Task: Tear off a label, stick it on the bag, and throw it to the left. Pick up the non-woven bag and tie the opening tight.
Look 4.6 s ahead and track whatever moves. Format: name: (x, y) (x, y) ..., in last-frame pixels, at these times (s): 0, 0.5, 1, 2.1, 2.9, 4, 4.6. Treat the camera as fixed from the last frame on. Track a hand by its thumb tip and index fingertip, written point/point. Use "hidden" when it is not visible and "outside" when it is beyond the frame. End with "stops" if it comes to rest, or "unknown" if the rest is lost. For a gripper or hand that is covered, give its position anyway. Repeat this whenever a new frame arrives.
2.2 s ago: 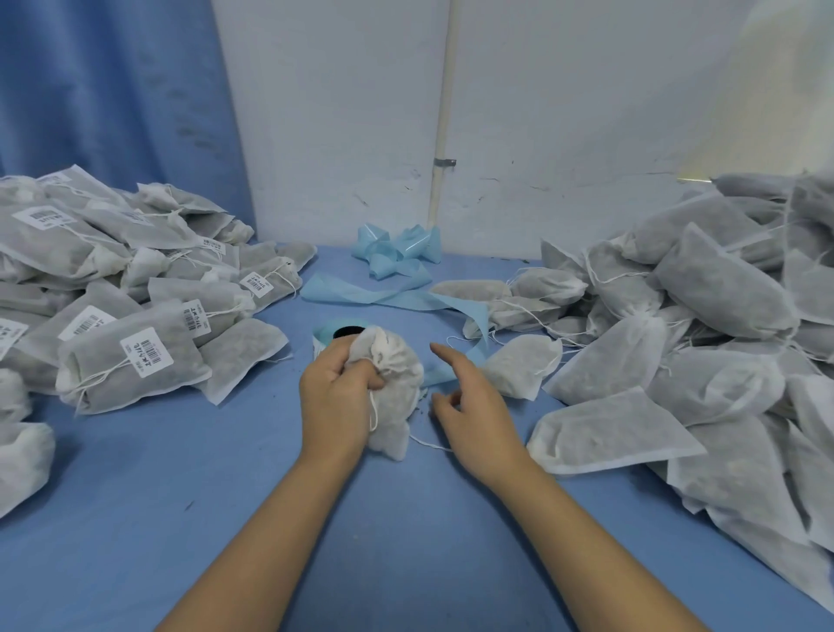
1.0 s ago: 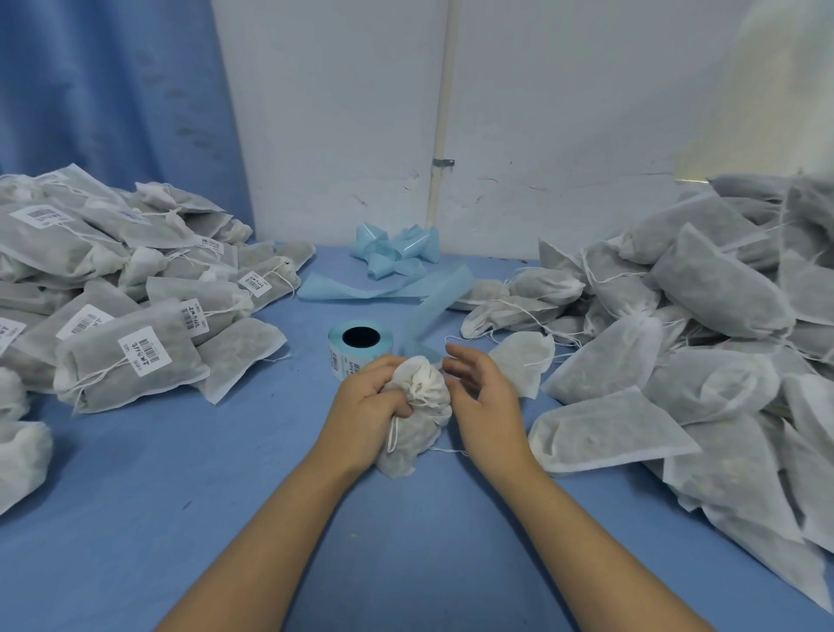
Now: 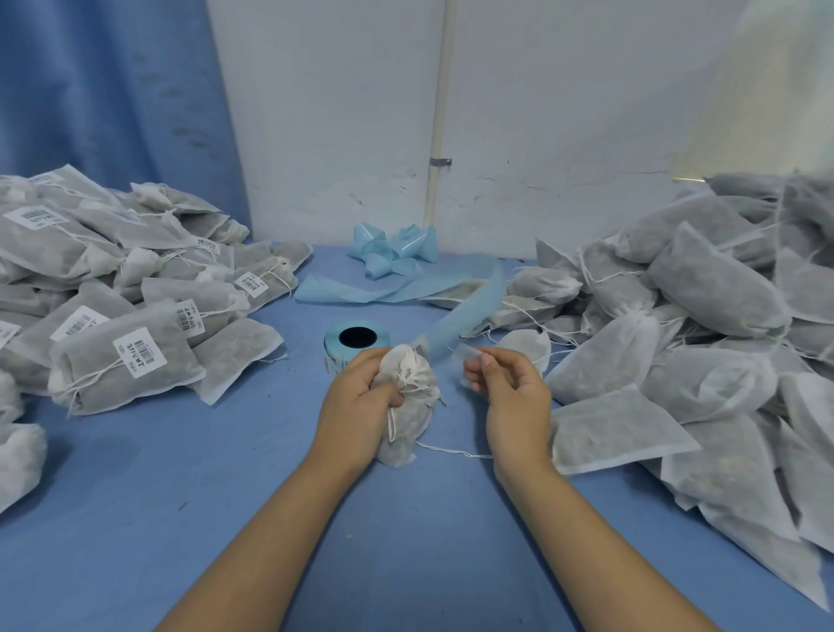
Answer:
white non-woven drawstring bag: (407, 401) (402, 375) (400, 372) (428, 353) (232, 240) stops
white non-woven drawstring bag: (525, 351) (525, 351) (525, 351) (525, 351) (525, 351) (458, 363) (464, 343)
white barcode label: (467, 361) (441, 386) (427, 401) (438, 369) hidden hidden hidden
left hand: (401, 392)/(417, 362) (403, 367)/(402, 337) (411, 358)/(409, 336) (428, 367)/(438, 372) (367, 324)/(342, 285) (444, 393)/(436, 335) (440, 358)/(441, 357)
right hand: (485, 357)/(475, 351) (453, 381)/(458, 336) (406, 391)/(423, 331) (449, 349)/(439, 364) (451, 365)/(446, 355) (477, 357)/(468, 345) (443, 364)/(447, 359)

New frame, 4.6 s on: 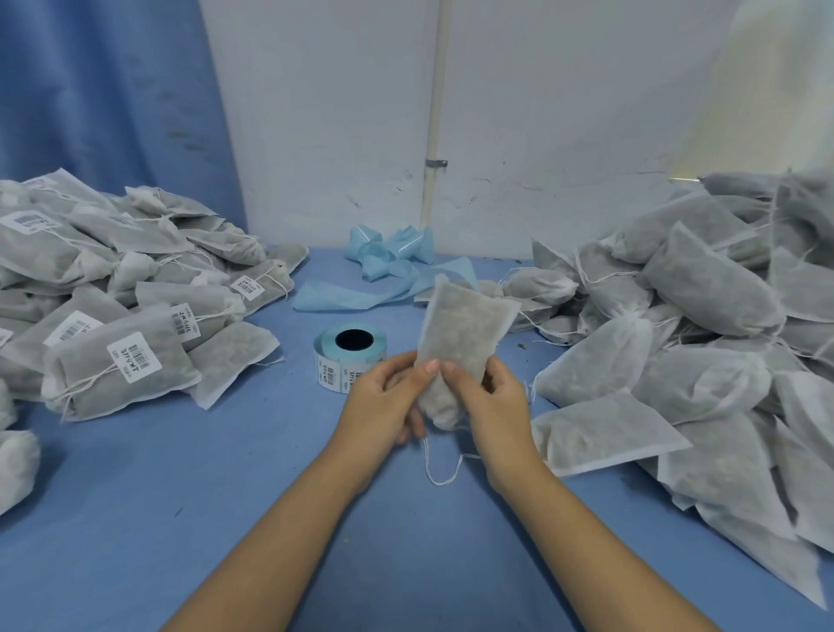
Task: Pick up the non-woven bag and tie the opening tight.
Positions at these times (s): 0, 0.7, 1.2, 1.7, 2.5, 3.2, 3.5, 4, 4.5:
white non-woven drawstring bag: (460, 345) (432, 338) (454, 346) (459, 347) (453, 345) (412, 332) (421, 350) (428, 355) (428, 348)
left hand: (436, 360)/(437, 359) (419, 352)/(433, 360) (443, 389)/(450, 355) (442, 406)/(461, 367) (435, 379)/(440, 384) (424, 359)/(434, 326) (446, 381)/(456, 369) (410, 348)/(426, 361) (426, 359)/(451, 360)
right hand: (440, 366)/(443, 360) (450, 369)/(449, 357) (436, 374)/(428, 372) (460, 367)/(450, 363) (467, 360)/(466, 379) (439, 391)/(433, 326) (470, 363)/(458, 337) (439, 367)/(439, 357) (437, 372)/(445, 372)

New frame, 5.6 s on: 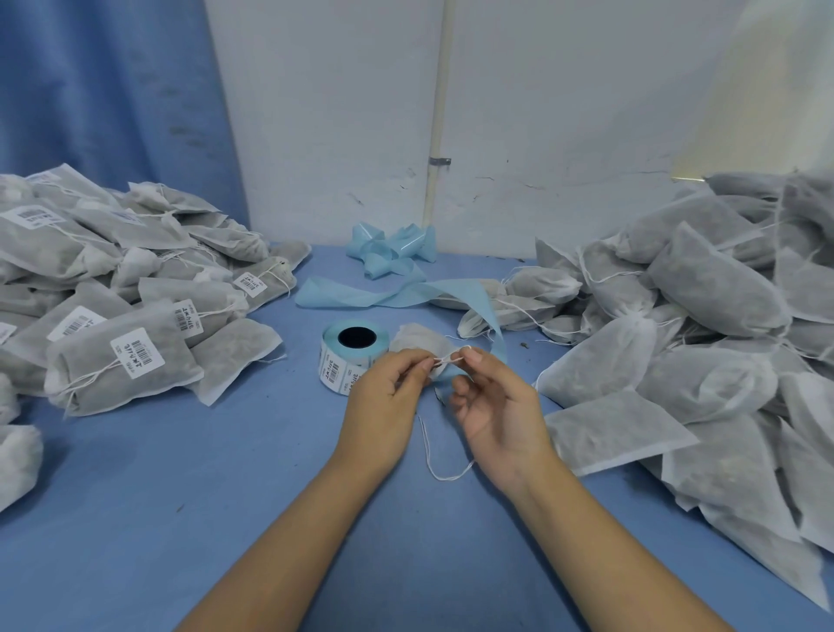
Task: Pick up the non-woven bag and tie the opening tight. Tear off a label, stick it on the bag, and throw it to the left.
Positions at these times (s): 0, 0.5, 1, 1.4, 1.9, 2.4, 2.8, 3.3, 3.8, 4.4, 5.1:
white non-woven drawstring bag: (422, 343) (422, 344) (423, 356) (419, 333) (420, 336) (406, 332) (388, 336) (386, 409) (402, 416) (414, 424) (401, 375)
left hand: (429, 359)/(448, 360) (424, 357)/(436, 357) (382, 381)/(404, 343) (382, 339)/(391, 306) (395, 342)/(376, 281) (427, 343)/(371, 312) (394, 337)/(382, 321) (378, 391)/(395, 374) (394, 413)/(406, 401) (409, 419)/(430, 398) (404, 370)/(399, 340)
right hand: (463, 358)/(460, 354) (465, 356)/(464, 349) (449, 364)/(464, 357) (449, 358)/(461, 354) (442, 352)/(451, 353) (432, 356)/(440, 361) (414, 370)/(426, 366) (433, 386)/(435, 348) (439, 388)/(452, 349) (447, 371)/(443, 366) (477, 372)/(484, 344)

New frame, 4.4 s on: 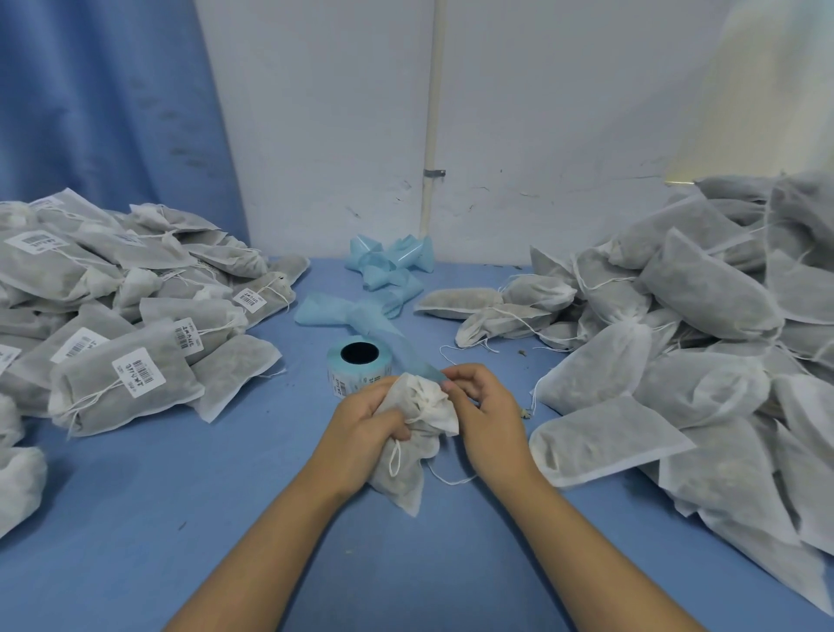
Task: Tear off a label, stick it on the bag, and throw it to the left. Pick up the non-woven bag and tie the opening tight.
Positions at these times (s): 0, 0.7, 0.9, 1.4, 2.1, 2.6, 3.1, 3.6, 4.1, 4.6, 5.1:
white non-woven drawstring bag: (410, 437) (397, 388) (388, 386) (394, 380) (433, 358) (426, 354) (149, 310) stops
white non-woven drawstring bag: (597, 366) (597, 366) (597, 366) (597, 366) (597, 366) (597, 366) (597, 366) (615, 360) (549, 334) (433, 366) (494, 354)
white barcode label: hidden (465, 374) (427, 407) (417, 413) (443, 380) (434, 375) hidden hidden hidden hidden hidden
left hand: (407, 431)/(427, 409) (401, 382)/(396, 352) (400, 380)/(396, 351) (406, 371)/(405, 350) (426, 367)/(435, 399) (414, 356)/(419, 389) (387, 345)/(390, 322) (444, 398)/(469, 393) (436, 392)/(451, 378) (397, 346)/(421, 354) (415, 370)/(432, 375)
right hand: (445, 382)/(440, 377) (474, 382)/(480, 354) (438, 404)/(439, 350) (392, 408)/(428, 342) (436, 361)/(435, 378) (456, 356)/(431, 373) (459, 385)/(447, 365) (528, 399)/(535, 374) (506, 359)/(519, 329) (476, 398)/(462, 334) (477, 362)/(466, 376)

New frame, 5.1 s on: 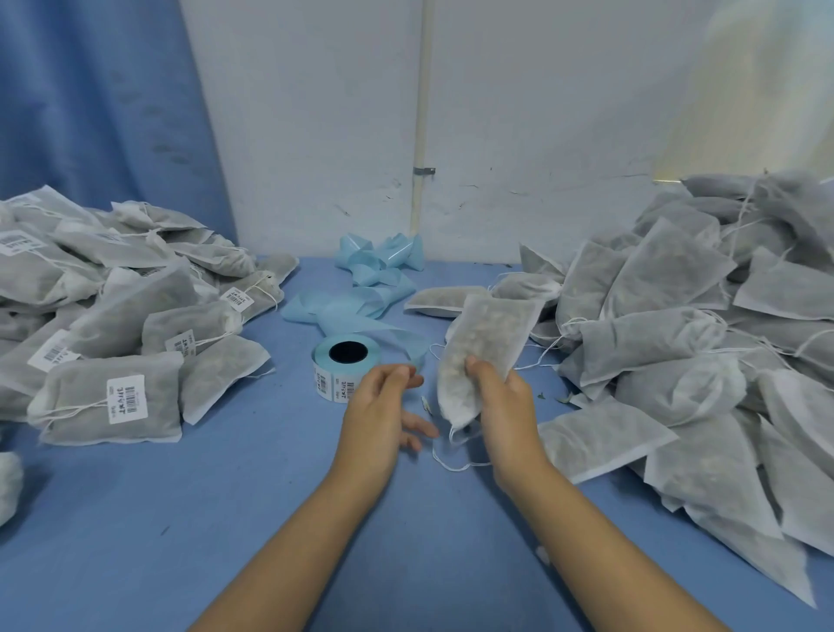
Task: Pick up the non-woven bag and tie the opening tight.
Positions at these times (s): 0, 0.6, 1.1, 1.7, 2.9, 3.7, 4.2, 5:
white non-woven drawstring bag: (482, 352) (470, 363) (426, 360) (436, 357) (448, 360) (450, 351) (448, 368) (445, 378)
left hand: (403, 368)/(420, 373) (442, 387)/(459, 413) (424, 376)/(428, 370) (427, 411)/(439, 374) (430, 386)/(435, 387) (430, 385)/(448, 388) (448, 401)/(456, 413) (411, 379)/(428, 381)
right hand: (466, 360)/(455, 374) (448, 373)/(433, 384) (439, 357)/(411, 396) (424, 386)/(423, 388) (459, 368)/(458, 382) (456, 379)/(441, 352) (458, 371)/(456, 360) (424, 395)/(424, 395)

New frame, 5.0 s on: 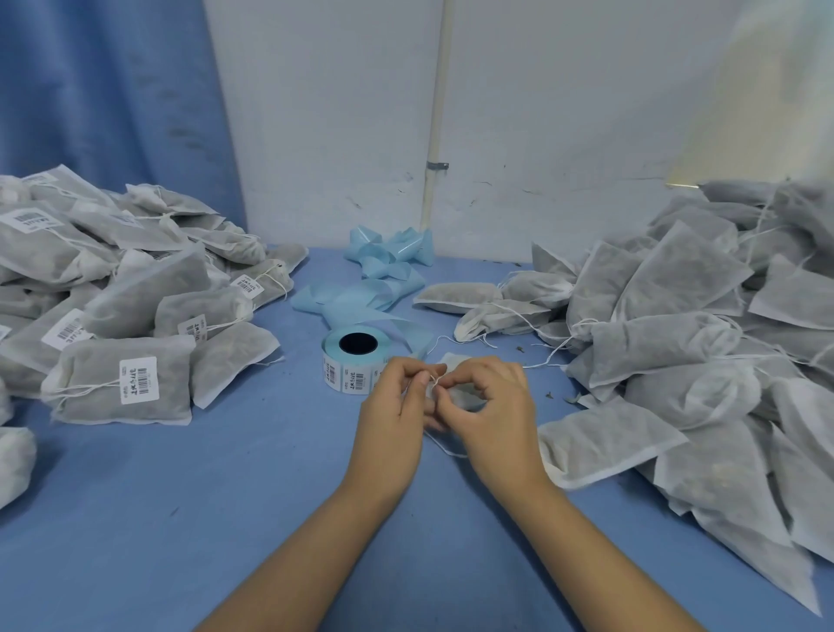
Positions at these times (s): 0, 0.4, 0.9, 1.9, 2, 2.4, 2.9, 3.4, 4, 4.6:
white non-woven drawstring bag: (459, 373) (470, 369) (462, 370) (421, 391) (414, 394) (423, 388) (397, 363) (405, 371) (393, 364) (375, 403)
left hand: (422, 373)/(439, 375) (423, 375)/(436, 383) (436, 378)/(451, 385) (396, 402)/(406, 370) (384, 401)/(393, 363) (391, 381)/(380, 352) (372, 359)/(386, 351) (381, 370)/(384, 343) (401, 361)/(392, 350) (357, 400)/(379, 354)
right hand: (434, 390)/(434, 389) (430, 391)/(432, 395) (461, 377)/(461, 377) (444, 385)/(454, 369) (441, 387)/(452, 366) (451, 392)/(448, 382) (432, 385)/(425, 393) (438, 382)/(430, 392) (418, 391)/(417, 399) (431, 390)/(432, 327)

